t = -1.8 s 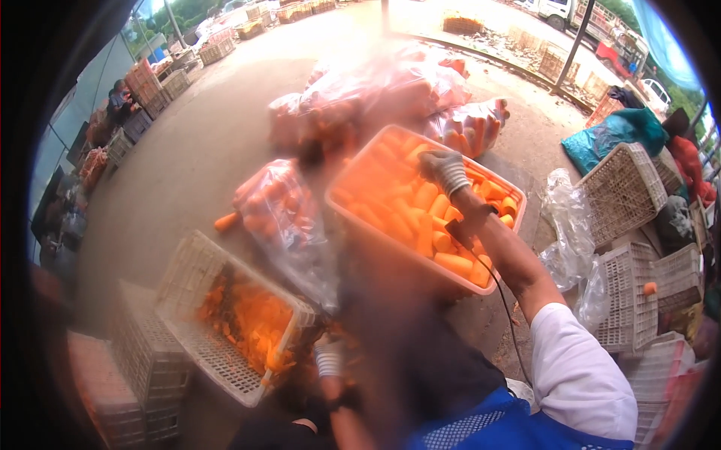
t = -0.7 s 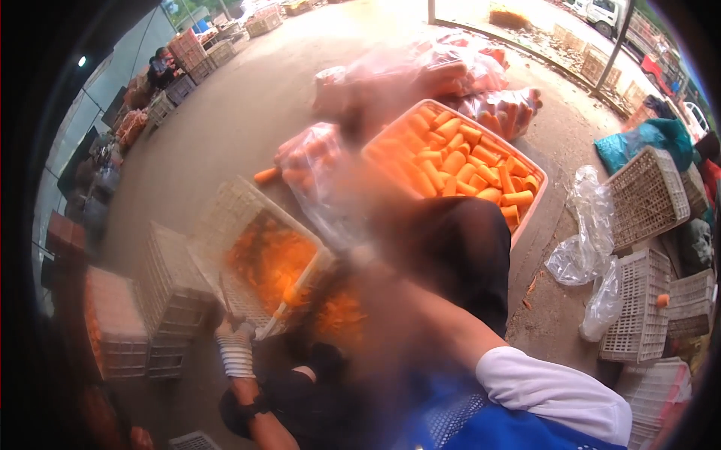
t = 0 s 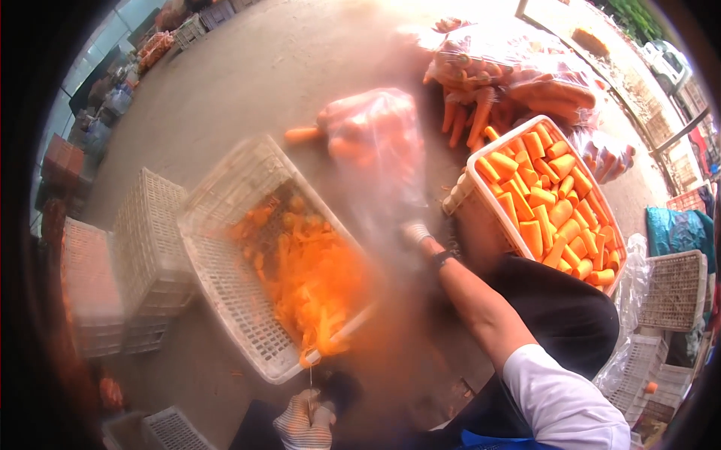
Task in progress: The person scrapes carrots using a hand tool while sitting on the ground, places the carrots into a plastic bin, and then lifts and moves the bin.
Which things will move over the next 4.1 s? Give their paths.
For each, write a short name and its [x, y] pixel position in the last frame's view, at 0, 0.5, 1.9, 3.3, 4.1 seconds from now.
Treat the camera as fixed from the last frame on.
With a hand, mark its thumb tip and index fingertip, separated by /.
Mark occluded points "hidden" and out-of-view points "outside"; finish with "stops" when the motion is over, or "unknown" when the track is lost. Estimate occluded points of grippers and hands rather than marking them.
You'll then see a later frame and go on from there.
large whole carrot: hidden hidden hidden [382, 290] [370, 323]
left hand: [324, 405]/[316, 394] [320, 380]/[318, 375] [333, 366]/[331, 354] [314, 390]/[309, 379] [331, 360]/[327, 349]
right hand: [398, 220]/[399, 222] [403, 173]/[406, 169] [398, 155]/[403, 155] [407, 328]/[402, 323] [402, 348]/[402, 335]

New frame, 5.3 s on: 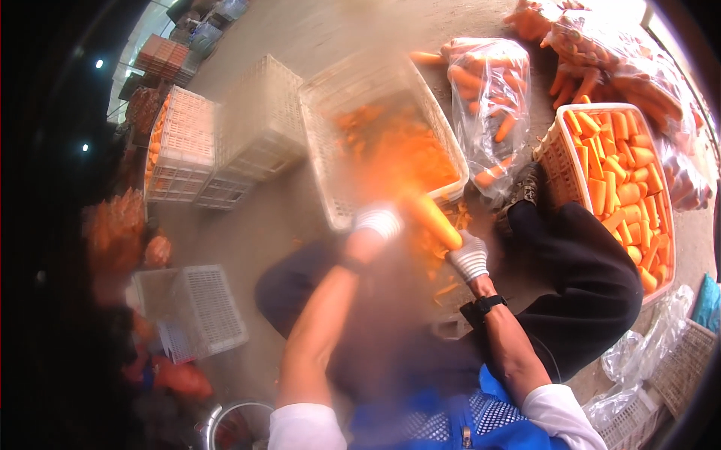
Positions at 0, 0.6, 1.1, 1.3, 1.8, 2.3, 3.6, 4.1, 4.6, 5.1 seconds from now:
large whole carrot: [430, 218] [437, 208] [440, 212] [435, 216] [452, 218] [460, 213] [444, 192] [464, 221] [467, 231] [430, 210]
left hand: [394, 214]/[390, 217] [395, 203]/[395, 201] [396, 210]/[391, 213] [385, 223]/[380, 221] [411, 229]/[411, 227] [423, 231]/[418, 230] [426, 225]/[425, 207] [427, 215]/[431, 193] [425, 222]/[435, 200] [419, 227]/[412, 201]
right hand: [445, 249]/[451, 240] [449, 247]/[449, 238] [447, 249]/[445, 238] [442, 249]/[439, 232] [460, 242]/[458, 226] [464, 237]/[461, 232] [461, 222]/[449, 221] [490, 206]/[470, 200] [483, 213]/[473, 204] [457, 227]/[449, 204]

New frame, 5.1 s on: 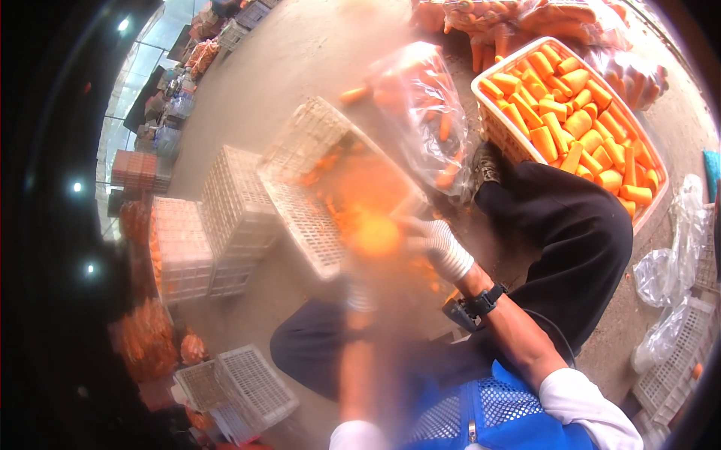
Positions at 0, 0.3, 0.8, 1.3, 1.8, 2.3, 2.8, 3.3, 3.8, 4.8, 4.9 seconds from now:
peeling knife: hidden hidden hidden [363, 231] [380, 219] [346, 181] [339, 204] [378, 213] [343, 217] [346, 216] [370, 233]
large whole carrot: [377, 235] [411, 246] [410, 231] [406, 228] [413, 221] [413, 226] [404, 214] [410, 212] [402, 214] [404, 217] [393, 217]
left hand: [385, 252]/[371, 232] [395, 249]/[388, 228] [387, 235]/[383, 230] [396, 238]/[382, 232] [424, 225]/[405, 218] [390, 191]/[380, 193] [360, 208]/[359, 210] [390, 206]/[381, 205] [367, 211]/[359, 214] [363, 215]/[357, 216] [382, 236]/[372, 233]
right hand: [404, 240]/[395, 223] [418, 219]/[406, 222] [424, 225]/[415, 218] [421, 216]/[405, 220] [426, 212]/[415, 214] [423, 210]/[410, 213] [415, 215]/[401, 218] [428, 210]/[416, 214] [420, 214]/[405, 219] [421, 219]/[406, 224] [406, 220]/[394, 225]

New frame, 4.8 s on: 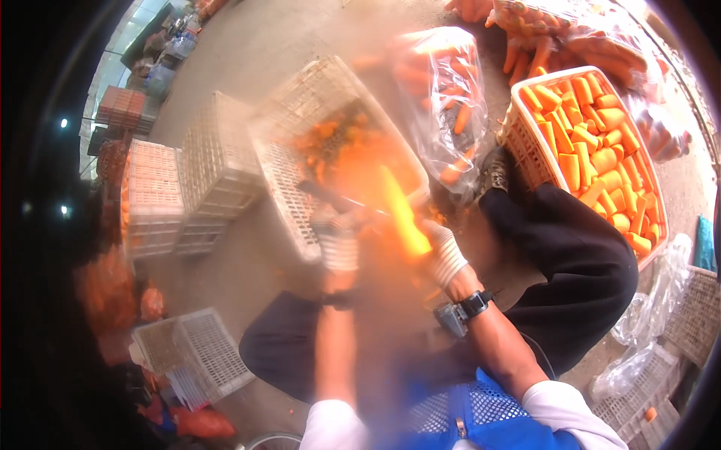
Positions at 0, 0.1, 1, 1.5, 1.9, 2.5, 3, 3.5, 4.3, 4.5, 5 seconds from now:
peeling knife: [335, 199] [361, 225] [353, 220] [367, 227] [335, 171] [365, 233] [333, 159] [371, 233] [309, 180] [356, 232] [335, 176]
large whole carrot: [404, 214] [395, 213] [401, 217] [402, 216] [403, 223] [397, 219] [405, 224] [406, 217] [410, 227] [392, 221] [405, 226]
left hand: [355, 201]/[347, 201] [374, 229]/[364, 224] [376, 234]/[368, 231] [394, 238]/[380, 237] [369, 179]/[357, 176] [395, 238]/[384, 233] [361, 173]/[350, 170] [412, 246]/[390, 232] [333, 175]/[325, 175] [379, 237]/[370, 238] [369, 190]/[363, 188]
right hand: [425, 221]/[404, 221] [412, 222]/[393, 221] [417, 220]/[404, 222] [418, 221]/[403, 223] [416, 225]/[404, 228] [411, 222]/[398, 225] [417, 225]/[405, 227] [420, 217]/[404, 223] [421, 225]/[406, 224] [414, 221]/[389, 224] [419, 225]/[407, 226]

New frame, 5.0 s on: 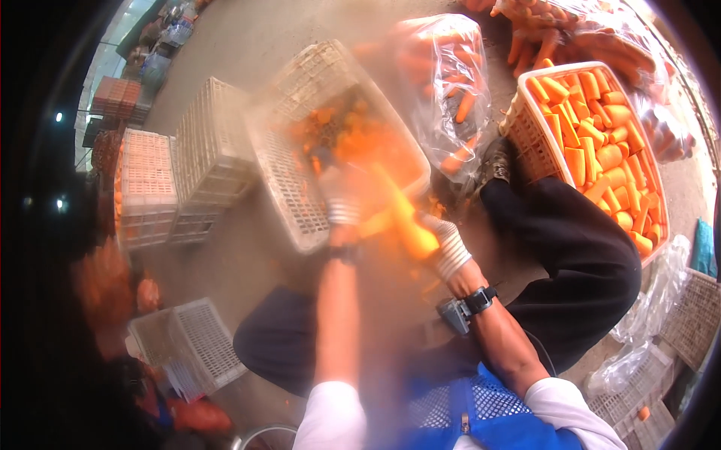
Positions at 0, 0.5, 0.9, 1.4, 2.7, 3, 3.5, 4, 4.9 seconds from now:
peeling knife: [333, 162] [344, 224] [362, 208] [315, 182] [309, 153] [316, 188] [362, 227] [287, 174] [356, 205]
large whole carrot: [406, 215] [391, 213] [404, 211] [410, 211] [399, 230] [397, 220] [390, 217] [392, 237] [402, 210]
left hand: [369, 177]/[362, 175] [376, 227]/[363, 225] [391, 208]/[377, 219] [341, 181]/[330, 183] [319, 154]/[316, 148] [346, 194]/[328, 181] [388, 215]/[367, 211] [296, 168]/[299, 162] [384, 205]/[367, 200]
right hand: [421, 214]/[408, 215] [409, 215]/[392, 217] [419, 214]/[407, 216] [429, 213]/[410, 212] [424, 227]/[409, 228] [409, 221]/[393, 220] [409, 220]/[394, 227] [404, 228]/[392, 228] [418, 212]/[405, 215]

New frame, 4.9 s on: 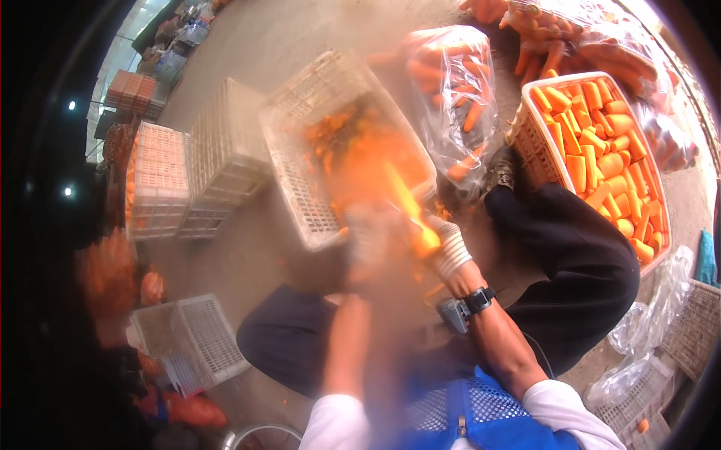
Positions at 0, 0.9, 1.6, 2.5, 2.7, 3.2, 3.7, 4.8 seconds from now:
peeling knife: [367, 205] [367, 213] [332, 198] [306, 174] [326, 196] [342, 214] [341, 191] [343, 218]
large whole carrot: [410, 210] [404, 210] [418, 216] [408, 229] [414, 215] [403, 219] [407, 219] [390, 221]
left hand: [394, 206]/[378, 201] [410, 223]/[391, 213] [358, 201]/[351, 198] [320, 169]/[307, 162] [352, 189]/[338, 192] [373, 222]/[361, 222] [361, 188]/[348, 190] [353, 228]/[348, 224]
right hand: [426, 213]/[413, 215] [423, 216]/[408, 218] [435, 215]/[417, 216] [429, 224]/[409, 226] [433, 216]/[414, 218] [411, 235]/[399, 237] [417, 231]/[409, 238] [403, 230]/[387, 229]

